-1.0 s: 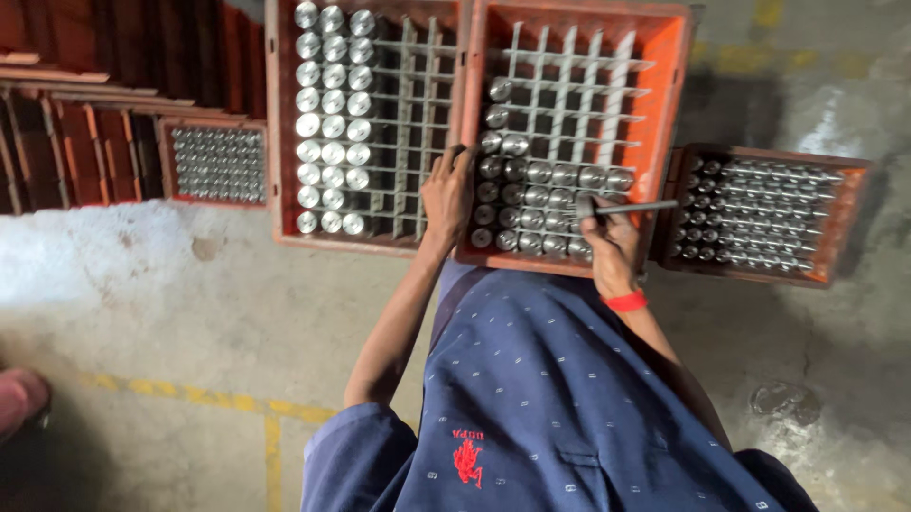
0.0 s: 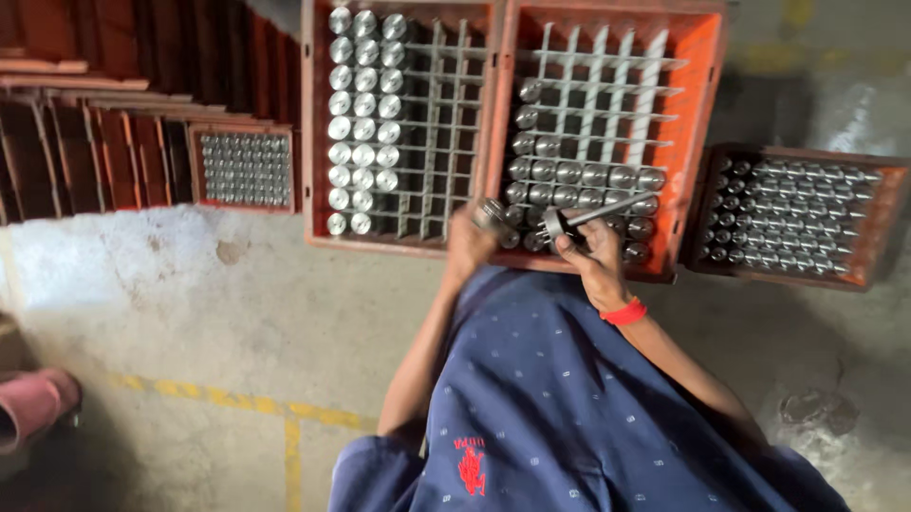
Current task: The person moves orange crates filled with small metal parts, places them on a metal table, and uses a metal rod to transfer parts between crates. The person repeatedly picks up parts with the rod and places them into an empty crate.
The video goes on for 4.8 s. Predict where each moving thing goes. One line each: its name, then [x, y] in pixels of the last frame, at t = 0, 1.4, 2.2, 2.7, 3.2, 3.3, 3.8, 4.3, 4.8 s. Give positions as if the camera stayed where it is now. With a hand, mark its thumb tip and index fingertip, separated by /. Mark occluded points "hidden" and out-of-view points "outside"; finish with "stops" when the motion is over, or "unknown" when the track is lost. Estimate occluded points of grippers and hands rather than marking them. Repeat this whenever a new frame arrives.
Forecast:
metal rod gauge with round head: [591, 215] [667, 240] [601, 213] [635, 233] [702, 214] [692, 217] [649, 220] [608, 213] [637, 221]
shiny metal cylinder: [490, 216] [572, 148] stops
shiny metal cylinder: [363, 201] [363, 201] [480, 204] [587, 253] [594, 152] stops
shiny metal cylinder: [362, 223] [362, 223] [362, 223] [362, 223] [362, 223] [362, 223] [363, 215] [331, 210] [574, 246]
left hand: [506, 222]/[501, 208] [420, 222]/[413, 190] [507, 210]/[492, 221] [595, 271]/[590, 244] [582, 174]/[601, 141] [565, 178]/[594, 145] [367, 214]/[349, 197] [338, 224]/[324, 196] [566, 261]/[565, 234]
right hand: [555, 239]/[563, 215] [626, 250]/[632, 236] [569, 234]/[572, 214] [603, 262]/[608, 236] [661, 223]/[668, 206] [649, 226]/[657, 207] [616, 231]/[618, 218] [576, 228]/[579, 211] [595, 250]/[602, 222]

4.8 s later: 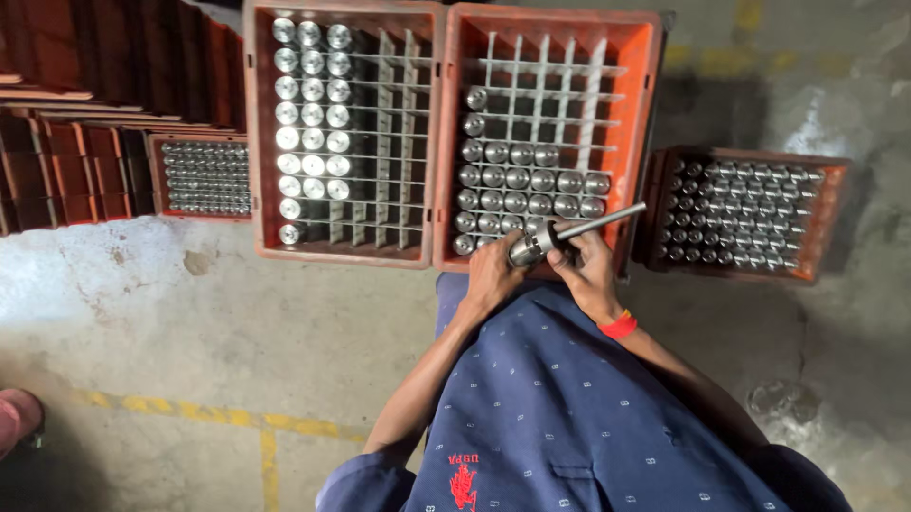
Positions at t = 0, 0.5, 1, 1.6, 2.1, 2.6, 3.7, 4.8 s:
metal rod gauge with round head: [588, 225] [661, 219] [635, 231] [581, 214] [562, 225] [588, 242] [659, 246] [585, 209]
shiny metal cylinder: [527, 250] [549, 205] [571, 158] stops
shiny metal cylinder: [290, 208] [290, 208] [290, 208] [293, 210] [360, 205] [538, 254] [592, 166] [592, 166]
shiny metal cylinder: [289, 235] [289, 235] [289, 235] [289, 235] [289, 235] [289, 235] [289, 235] [502, 223]
left hand: [525, 264]/[524, 237] [557, 221]/[541, 187] [499, 225]/[507, 199] [317, 210]/[294, 194] [409, 200]/[400, 219] [535, 265]/[537, 234] [373, 211]/[368, 185] [495, 233]/[494, 211]
right hand: [548, 254]/[555, 226] [619, 231]/[626, 213] [600, 241]/[604, 228] [549, 233]/[552, 215] [533, 246]/[537, 228] [552, 266]/[561, 239] [616, 253]/[628, 237] [543, 229]/[554, 209]

